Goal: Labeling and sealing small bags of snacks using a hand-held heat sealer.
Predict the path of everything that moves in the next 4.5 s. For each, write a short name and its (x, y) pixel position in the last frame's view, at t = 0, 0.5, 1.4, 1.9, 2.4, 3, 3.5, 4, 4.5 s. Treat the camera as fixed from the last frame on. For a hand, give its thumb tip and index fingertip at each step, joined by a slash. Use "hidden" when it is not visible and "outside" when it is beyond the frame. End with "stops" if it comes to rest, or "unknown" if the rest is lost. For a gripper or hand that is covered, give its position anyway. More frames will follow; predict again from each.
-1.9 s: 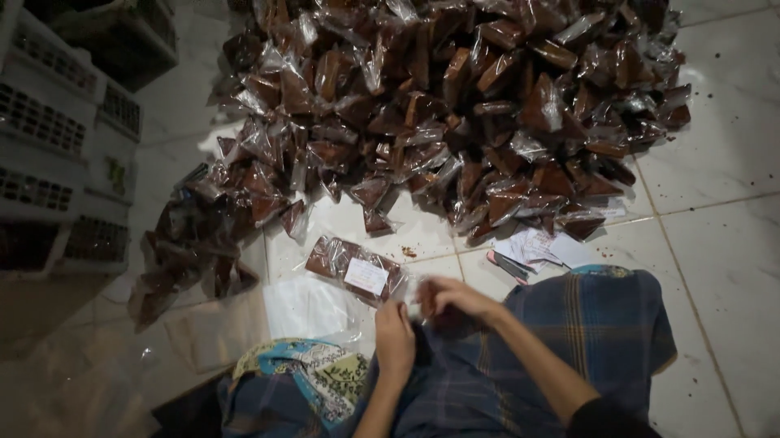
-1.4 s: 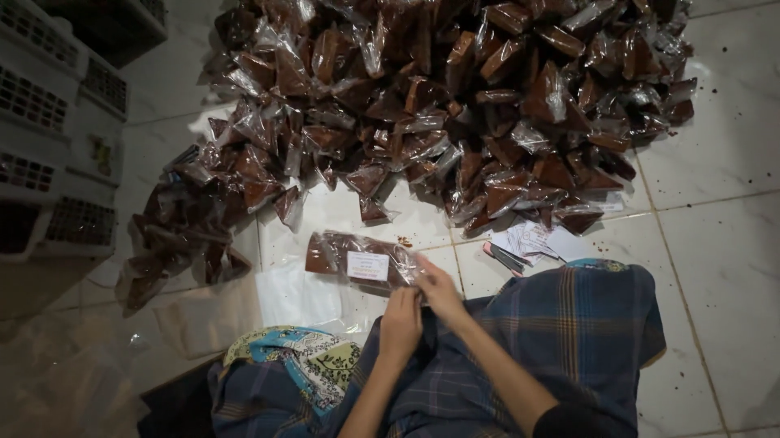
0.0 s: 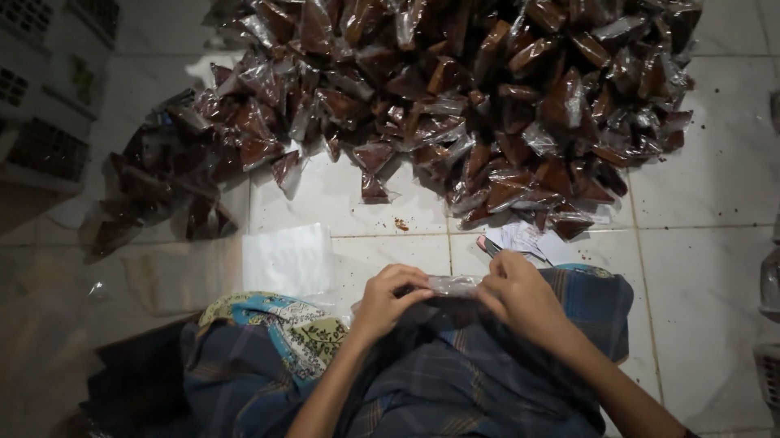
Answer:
clear bag of brown snacks: (451, 292) (437, 303) (453, 287) (456, 276) (437, 285) (258, 352) hidden hidden hidden
pink and black hand-held sealer: (490, 247) (490, 247) (503, 241) (483, 242) (514, 245) (486, 235) (506, 258) stops
left hand: (436, 299)/(428, 281) (442, 323)/(427, 319) (462, 300)/(454, 274) (455, 276)/(451, 270) (483, 308)/(479, 264) (345, 319)/(351, 285) (342, 306)/(330, 292) (363, 262)/(359, 271) (356, 240)/(343, 259)
right hand: (477, 293)/(481, 288) (449, 314)/(449, 283) (473, 249)/(472, 252) (506, 209)/(477, 232) (500, 237)/(487, 260) (477, 225)/(484, 237) (431, 77)/(460, 44) (432, 217)/(450, 184) (441, 268)/(445, 257)

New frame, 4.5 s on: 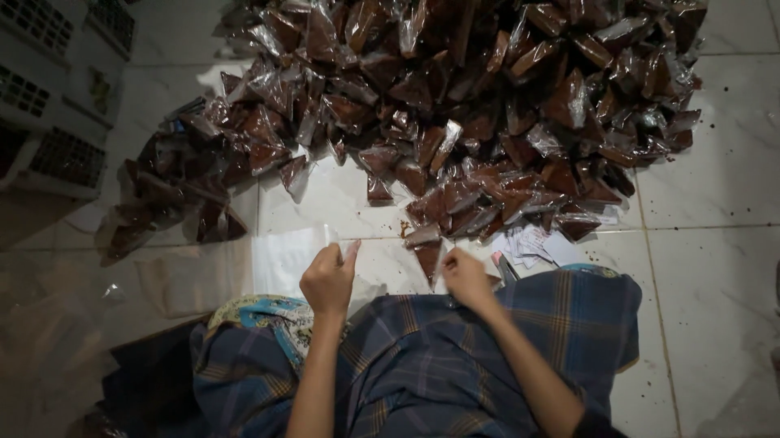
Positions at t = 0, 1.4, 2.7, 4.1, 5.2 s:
clear plastic snack bag: (378, 268) (360, 244) (376, 261) (367, 248) (370, 251)
wrapped brown triangular snack: (427, 255) (388, 274) hidden hidden hidden
wrapped brown triangular snack: hidden (390, 213) (415, 249) hidden hidden
wrapped brown triangular snack: hidden hidden hidden (468, 206) (398, 283)
left hand: (355, 246)/(341, 266) (374, 281)/(374, 272) (386, 258)/(376, 239) (434, 249)/(416, 238) (388, 287)/(386, 277)
right hand: (440, 273)/(445, 263) (393, 291)/(383, 269) (412, 269)/(416, 233) (455, 210)/(485, 200) (403, 299)/(389, 280)

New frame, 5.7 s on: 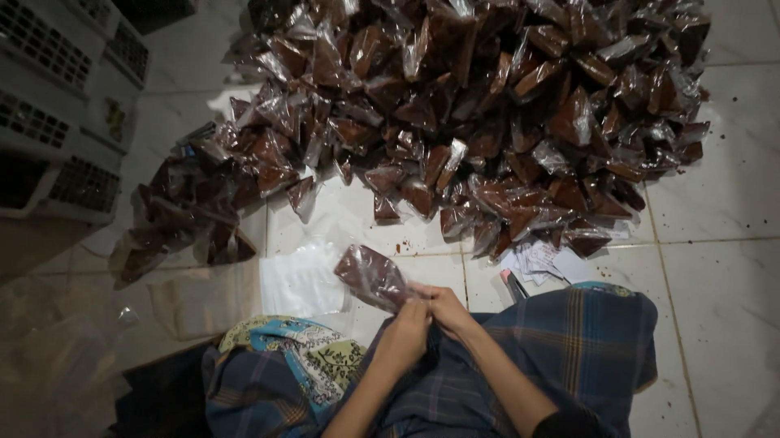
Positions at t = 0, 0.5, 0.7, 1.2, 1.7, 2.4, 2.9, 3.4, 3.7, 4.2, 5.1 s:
clear plastic snack bag: (375, 279) (365, 278) (361, 270) (358, 269) (355, 270) (358, 260) (357, 265) (361, 259) (370, 260) (353, 250) (360, 256)
white paper label: hidden hidden hidden hidden hidden hidden (526, 261) (445, 311) (404, 272) (377, 264) (368, 264)
wrapped brown triangular snack: (456, 221) (456, 221) (453, 216) (421, 240) (443, 296) hidden hidden hidden hidden hidden hidden
left hand: (426, 314)/(422, 310) (393, 286)/(388, 260) (405, 265)/(397, 243) (400, 242)/(397, 244) (413, 297)/(387, 267) (388, 299)/(388, 287) (402, 288)/(399, 265) (413, 297)/(413, 290) (440, 306)/(435, 293) (388, 260)/(370, 237) (436, 289)/(418, 253)
right hand: (415, 305)/(409, 287) (410, 305)/(404, 297) (436, 219)/(452, 212) (437, 234)/(435, 228) (452, 303)/(446, 280) (450, 298)/(447, 293) (542, 254)/(544, 247) (464, 300)/(465, 297) (430, 290)/(426, 287) (413, 264)/(405, 277) (431, 250)/(457, 217)

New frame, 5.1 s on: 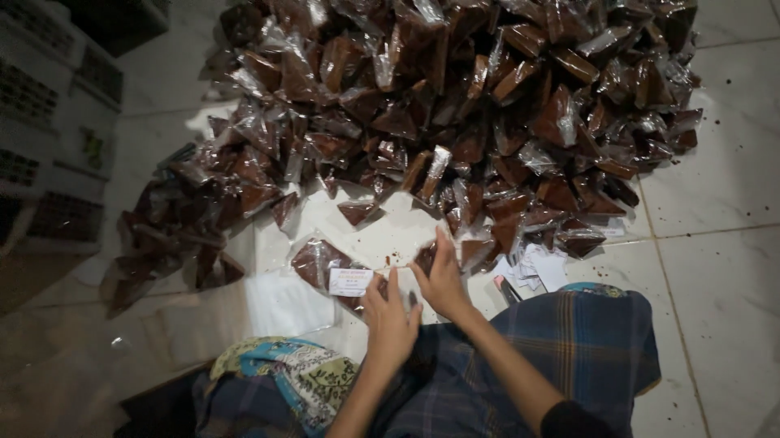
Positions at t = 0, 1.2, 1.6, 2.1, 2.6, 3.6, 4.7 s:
clear plastic snack bag: (341, 275) (353, 272) (351, 272) (366, 273) (356, 287) (438, 331) (428, 351)
white paper label: (350, 282) (366, 266) (365, 270) (371, 269) (373, 289) hidden hidden
wrapped brown triangular snack: (428, 258) (414, 306) (448, 286) (428, 296) hidden hidden hidden
left hand: (420, 304)/(399, 268) (397, 328)/(397, 320) (412, 284)/(410, 280) (409, 316)/(407, 310) (427, 327)/(426, 313) (424, 338)/(418, 333) (425, 338)/(420, 344)
right hand: (413, 264)/(438, 229) (424, 302)/(413, 298) (452, 296)/(461, 276) (432, 289)/(426, 292) (418, 309)/(414, 299) (465, 326)/(479, 330) (430, 347)/(430, 360)

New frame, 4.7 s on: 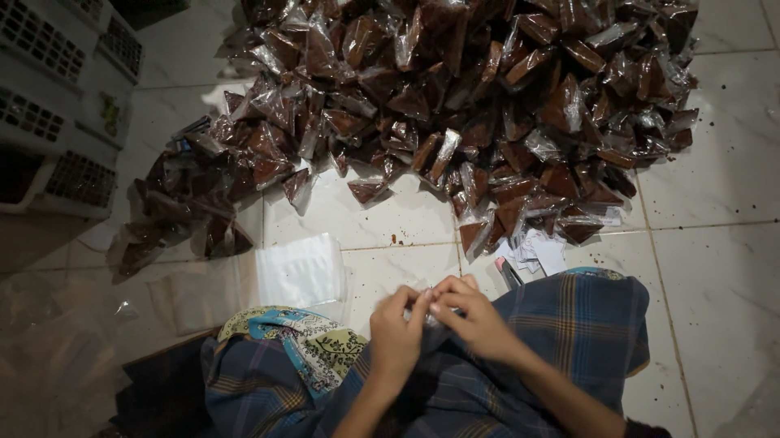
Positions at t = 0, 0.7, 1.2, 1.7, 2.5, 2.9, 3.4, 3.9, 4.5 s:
clear plastic snack bag: (431, 311) (442, 294) (425, 291) (411, 292) hidden hidden hidden hidden hidden
clear plastic snack bag: hidden hidden hidden hidden hidden hidden (320, 272) (366, 283) (370, 291)
pink and black hand-held sealer: (507, 273) (470, 258) (478, 262) (483, 248) (494, 278) stops
wrapped brown triangular snack: hidden hidden hidden hidden hidden hidden (426, 272) (426, 272) (430, 288)
left hand: (430, 298)/(424, 304) (442, 300)/(441, 285) (448, 300)/(443, 291) (409, 288)/(411, 274) (373, 302)/(352, 288) (343, 297)/(327, 304) (330, 272)/(327, 276) (391, 300)/(367, 292) (380, 258)/(363, 237)
right hand: (434, 309)/(432, 322) (480, 225)/(468, 245) (459, 254)/(455, 272) (505, 220)/(482, 242) outside (411, 89)/(440, 58) (433, 206)/(445, 193) (473, 220)/(465, 211) (425, 302)/(431, 281)

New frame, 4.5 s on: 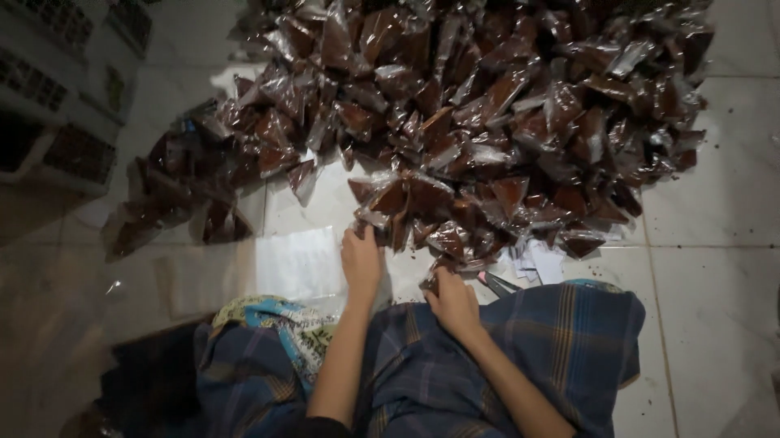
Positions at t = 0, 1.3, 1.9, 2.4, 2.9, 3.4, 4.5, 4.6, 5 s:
clear plastic snack bag: (372, 280) (380, 260) (358, 258) (354, 251) (351, 249) (370, 262) (368, 258) (368, 251) (368, 258)
wrapped brown triangular snack: (433, 281) (422, 269) (423, 263) (424, 264) (431, 258) (387, 263) (368, 256) (367, 249) (362, 254)
wrapped brown triangular snack: hidden hidden hidden hidden hidden hidden (424, 254) (421, 249) (438, 269)
left hand: (385, 247)/(369, 224) (392, 276)/(380, 272) (383, 288)/(370, 277) (376, 267)/(365, 275) (364, 286)/(362, 274) (396, 289)/(394, 289) (399, 279)/(376, 243) (389, 275)/(374, 237) (378, 267)/(372, 235)
right hand: (426, 294)/(434, 274) (417, 285)/(426, 245) (418, 275)/(431, 246) (420, 279)/(425, 250) (419, 279)/(422, 251) (393, 273)/(391, 264) (422, 265)/(435, 243) (421, 270)/(425, 243) (429, 284)/(433, 262)

